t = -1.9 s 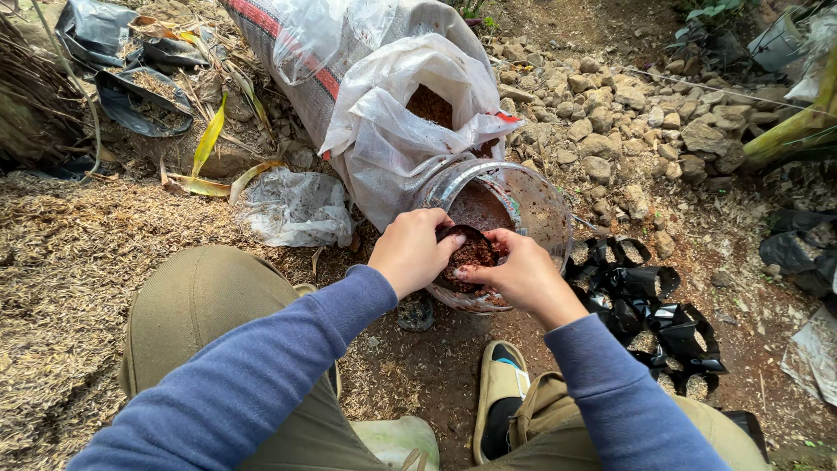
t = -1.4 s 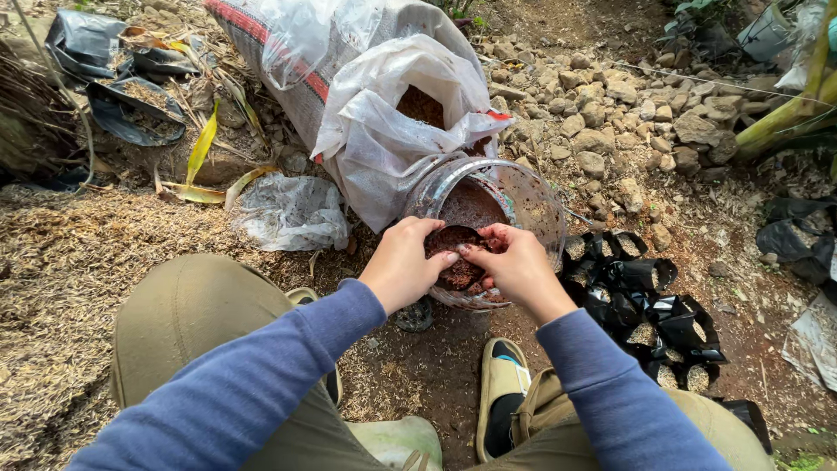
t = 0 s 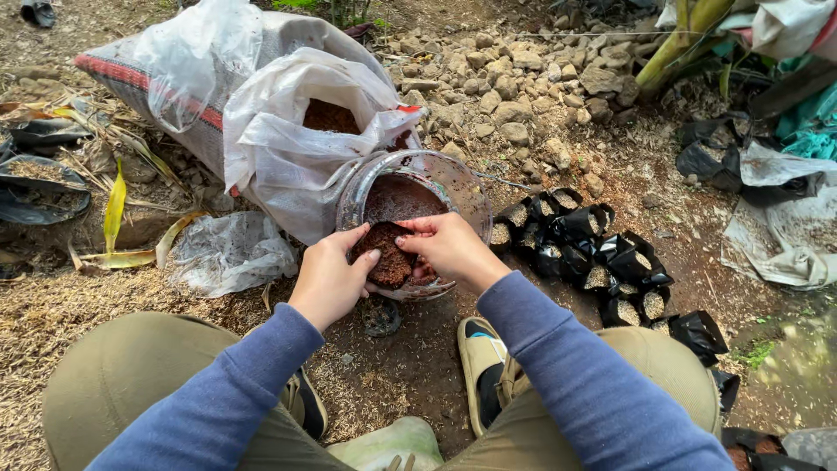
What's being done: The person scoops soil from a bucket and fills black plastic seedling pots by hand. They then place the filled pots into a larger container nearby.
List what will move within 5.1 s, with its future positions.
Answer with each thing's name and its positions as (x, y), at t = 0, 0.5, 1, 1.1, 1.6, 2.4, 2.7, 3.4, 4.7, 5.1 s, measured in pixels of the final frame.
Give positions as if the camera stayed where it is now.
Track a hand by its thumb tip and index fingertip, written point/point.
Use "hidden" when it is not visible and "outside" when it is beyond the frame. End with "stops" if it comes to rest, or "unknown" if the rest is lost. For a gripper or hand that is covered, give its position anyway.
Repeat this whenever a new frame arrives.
black plastic seedling pot: (386, 256) (609, 235) outside outside outside outside hidden hidden hidden hidden
black plastic seedling pot: (498, 237) (498, 237) (498, 237) (498, 237) (498, 237) (498, 237) hidden hidden (431, 298) (427, 282)
left hand: (377, 254)/(370, 228) (496, 214)/(494, 171) outside outside outside (701, 459)/(747, 446) (640, 262)/(668, 230) (614, 300)/(621, 284) (394, 305)/(415, 286) (384, 292)/(403, 267)
right hand: (400, 244)/(391, 236) (534, 211)/(532, 181) outside outside outside outside/(656, 469) (524, 301)/(521, 303) (511, 260)/(511, 263) (431, 268)/(433, 270) (442, 279)/(452, 277)

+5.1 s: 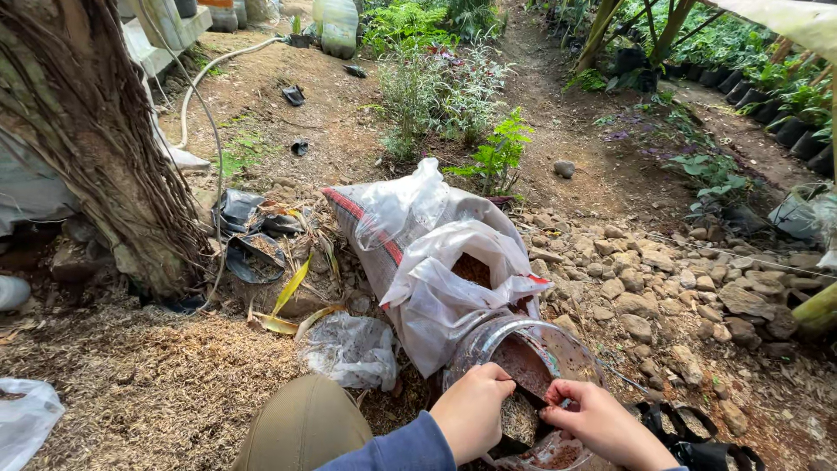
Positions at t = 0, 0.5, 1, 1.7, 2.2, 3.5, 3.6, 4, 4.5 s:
black plastic seedling pot: (518, 419) (488, 412) (463, 440) (462, 433) (459, 421) (460, 429) (458, 426) (459, 435) (456, 433)
left hand: (494, 411)/(513, 394) (469, 394)/(492, 370) (463, 384)/(486, 363) (457, 382)/(479, 361) (456, 385)/(477, 360) (455, 383)/(476, 360) (456, 384)/(477, 359) (460, 381)/(483, 357) (463, 378)/(481, 363)
right hand: (543, 416)/(551, 418) (546, 383)/(549, 376) (491, 366)/(495, 348) (469, 403)/(467, 395) (515, 399)/(506, 395) (487, 426)/(487, 421) (492, 426)/(492, 421) (510, 370)/(501, 344) (494, 444)/(492, 408)

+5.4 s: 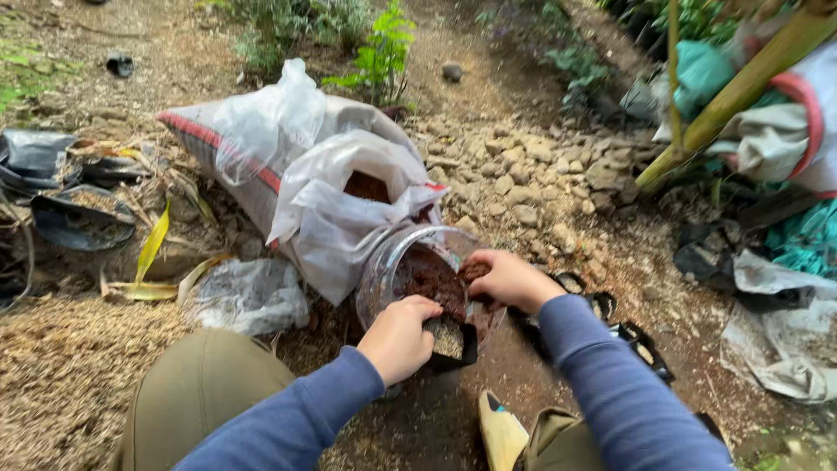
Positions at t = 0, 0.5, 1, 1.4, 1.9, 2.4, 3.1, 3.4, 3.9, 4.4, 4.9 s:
black plastic seedling pot: (449, 340) (446, 333) (465, 336) (459, 333) (447, 327) (441, 331) (440, 328) (436, 334) (433, 330) (437, 328) (442, 323)
left hand: (423, 334)/(438, 315) (420, 335)/(435, 306) (437, 330)/(448, 313) (427, 331)/(444, 310) (419, 329)/(433, 303) (418, 327)/(428, 299) (414, 328)/(424, 299) (415, 329)/(425, 306) (412, 332)/(422, 300) (413, 334)/(425, 303) (430, 332)/(430, 295)
right hand: (472, 294)/(463, 275) (471, 278)/(462, 261) (494, 271)/(486, 252) (493, 273)/(484, 254) (490, 281)/(475, 263) (463, 328)/(439, 294) (450, 322)/(437, 297) (435, 326)/(427, 311) (447, 327)/(438, 319) (449, 335)/(448, 320) (442, 334)/(455, 312)

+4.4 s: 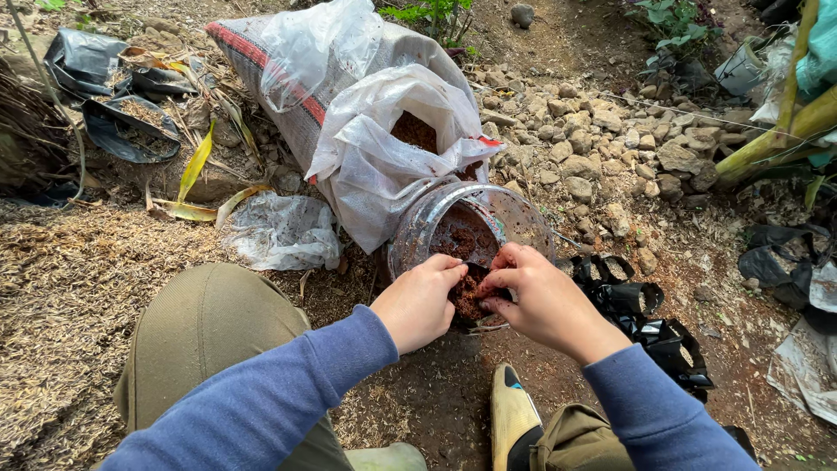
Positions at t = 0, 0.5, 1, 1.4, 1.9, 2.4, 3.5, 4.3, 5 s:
black plastic seedling pot: (471, 298) (476, 295) (469, 306) (469, 307) (458, 299) (453, 306) (480, 311) stops
left hand: (444, 301)/(461, 270) (463, 302)/(470, 263) (461, 298)/(457, 276) (458, 291)/(457, 275) (439, 276)/(439, 266) (440, 285)/(439, 268) (464, 282)/(466, 288) (461, 280)/(463, 289) (475, 300)/(463, 279)
right hand: (483, 309)/(484, 293) (474, 306)/(491, 286) (477, 297)/(484, 290) (455, 320)/(483, 287) (488, 270)/(477, 265) (462, 286)/(468, 253) (498, 306)/(485, 282) (502, 278)/(500, 247) (482, 310)/(486, 300)

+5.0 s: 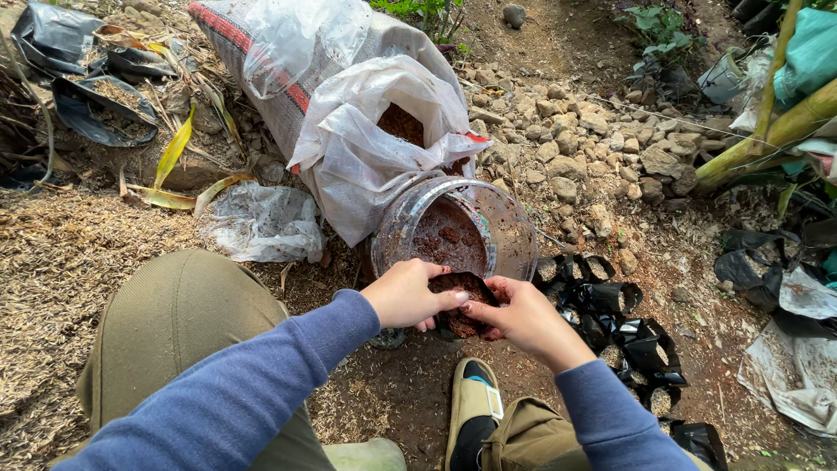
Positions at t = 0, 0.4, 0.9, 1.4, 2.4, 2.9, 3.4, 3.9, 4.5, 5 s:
left hand: (461, 295)/(449, 274) (456, 317)/(453, 290) (455, 320)/(442, 287) (453, 293)/(446, 289) (447, 305)/(441, 269) (442, 304)/(441, 267) (450, 306)/(447, 269) (454, 290)/(454, 261) (445, 287)/(451, 267) (444, 284)/(450, 264)
right hand: (467, 305)/(471, 296) (460, 292)/(477, 290) (463, 293)/(476, 289) (468, 304)/(469, 297) (490, 280)/(481, 276) (464, 267)/(458, 247) (459, 262)/(456, 256) (480, 305)/(469, 288) (477, 304)/(463, 287) (494, 278)/(493, 243)

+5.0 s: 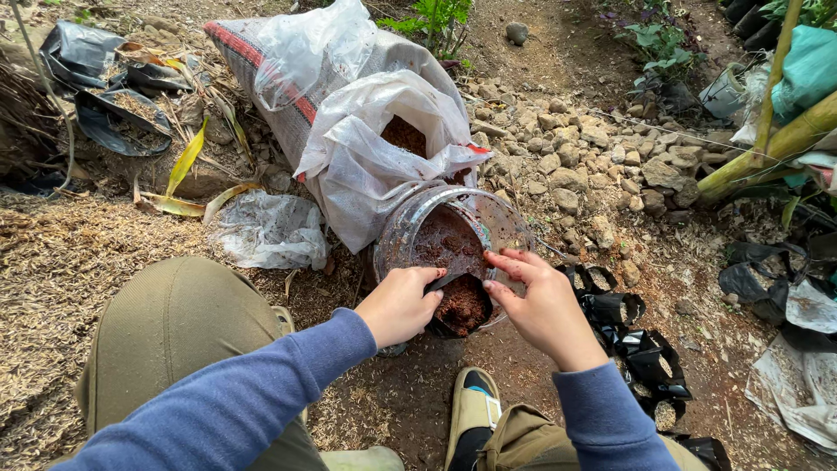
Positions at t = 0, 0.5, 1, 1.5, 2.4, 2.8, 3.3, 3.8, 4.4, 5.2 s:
black plastic seedling pot: (460, 302) (465, 304) (453, 300) (450, 306) (443, 301) (445, 300) (525, 295) outside outside hidden
left hand: (439, 293)/(446, 273) (447, 284)/(450, 272) (452, 297)/(437, 265) (445, 295)/(439, 271) (440, 302)/(427, 274) (440, 296)/(430, 270) (529, 284)/(530, 253) outside outside (631, 291)/(662, 252)
right hand: (488, 286)/(488, 252) (447, 310)/(464, 289) (455, 310)/(459, 284) (461, 310)/(460, 288) (459, 304)/(466, 315) (460, 302)/(471, 316) (542, 297)/(546, 307) outside outside (700, 300)/(689, 307)

